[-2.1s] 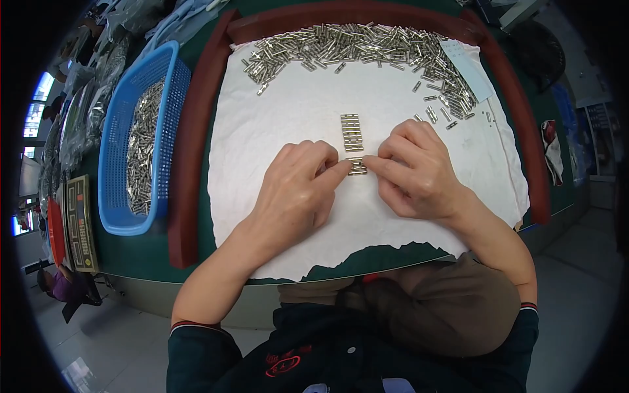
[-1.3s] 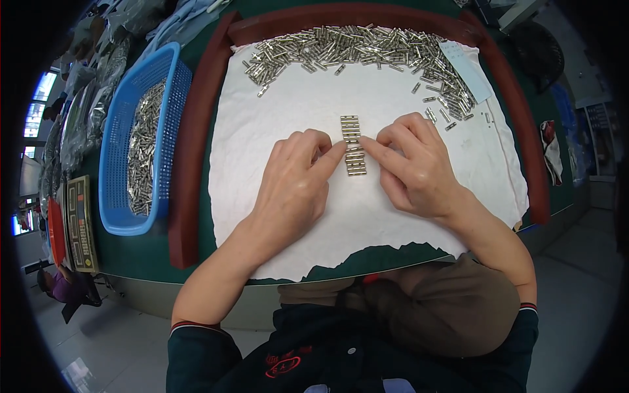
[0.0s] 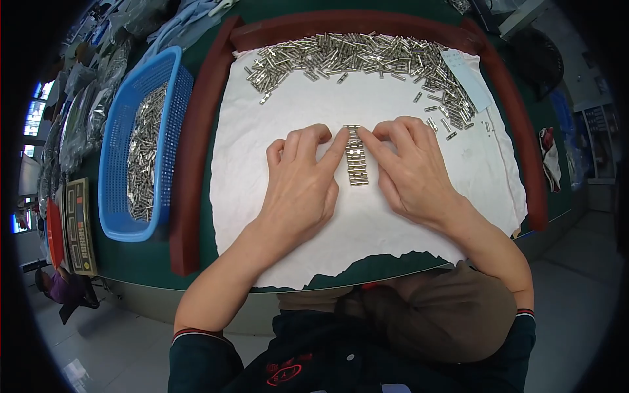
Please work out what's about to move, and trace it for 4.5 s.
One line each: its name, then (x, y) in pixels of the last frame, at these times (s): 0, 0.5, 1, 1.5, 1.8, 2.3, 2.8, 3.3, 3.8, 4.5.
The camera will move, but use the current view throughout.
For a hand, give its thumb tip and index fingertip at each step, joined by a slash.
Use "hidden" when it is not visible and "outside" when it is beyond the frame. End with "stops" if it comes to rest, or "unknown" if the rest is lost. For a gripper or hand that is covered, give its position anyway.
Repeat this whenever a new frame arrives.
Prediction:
left hand: (319, 179)/(339, 135) (312, 170)/(340, 140) (320, 177)/(346, 157) (326, 181)/(346, 167) (343, 191)/(346, 161) (340, 177)/(342, 171) (348, 168)/(356, 157) (347, 168)/(356, 155) (209, 140)/(202, 140) (315, 141)/(323, 124)
right hand: (384, 167)/(364, 133) (393, 158)/(372, 132) (397, 150)/(382, 130) (397, 148)/(381, 130) (394, 145)/(383, 129) (395, 138)/(385, 121) (400, 137)/(391, 119) unknown

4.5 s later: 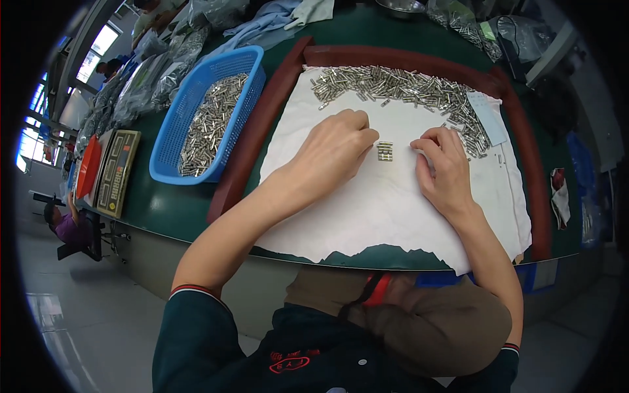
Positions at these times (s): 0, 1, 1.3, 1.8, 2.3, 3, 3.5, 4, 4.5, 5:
short row of silver metal pins: (385, 151) (403, 151) (407, 151) hidden hidden hidden hidden hidden hidden hidden
handful of silver metal pins: hidden hidden hidden hidden hidden hidden hidden (376, 142) (383, 171) (388, 166)
left hand: (358, 148)/(366, 137) (371, 164)/(371, 160) (375, 162)/(377, 158) (377, 157)/(381, 151) (358, 146)/(356, 143) (291, 118)/(289, 105) (357, 101)/(357, 92) (369, 146)/(370, 136) (364, 170)/(368, 164) (373, 151)/(384, 144)
right hand: (422, 159)/(416, 148) (416, 164)/(412, 154) (416, 164)/(413, 155) (416, 162)/(413, 154) (420, 159)/(415, 148) (369, 91)/(379, 88) (365, 90)/(369, 88) (379, 135)/(379, 132) (390, 168)/(386, 163) (405, 161)/(400, 156)

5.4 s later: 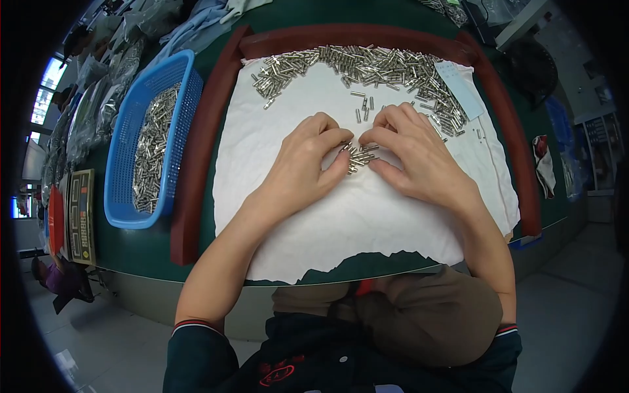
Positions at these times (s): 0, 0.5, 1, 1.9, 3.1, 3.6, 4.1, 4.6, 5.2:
handful of silver metal pins: (358, 157) (354, 158) (354, 160) (351, 170) (350, 168) (352, 169) (352, 171) (353, 170) (356, 176)
left hand: (334, 157)/(345, 138) (344, 177)/(347, 146) (346, 172)/(349, 145) (322, 166)/(323, 154) (327, 185)/(323, 170) (327, 188)/(327, 175) (324, 155)/(326, 148) (331, 150)/(345, 140) (328, 179)/(333, 172)
right hand: (377, 162)/(367, 144) (374, 160)/(365, 143) (375, 161)/(373, 149) (373, 168)/(374, 163) (373, 186)/(377, 182) (377, 170)/(380, 166) (369, 155)/(369, 151) (365, 147)/(366, 143) (375, 166)/(376, 165)

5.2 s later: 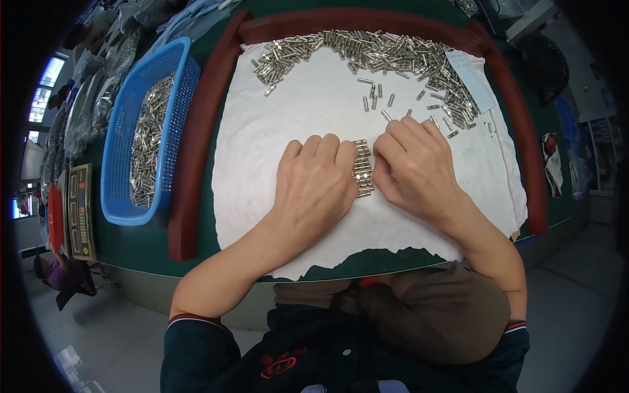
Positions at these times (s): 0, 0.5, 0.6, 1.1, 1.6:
left hand: (333, 170)/(338, 163) (333, 163)/(357, 138) (334, 164)/(358, 141) (336, 161)/(360, 133) (327, 147)/(349, 122)
right hand: (383, 158)/(384, 157) (396, 124)/(401, 122) (389, 123)/(396, 123) (382, 91)/(403, 99) (369, 94)/(387, 95)

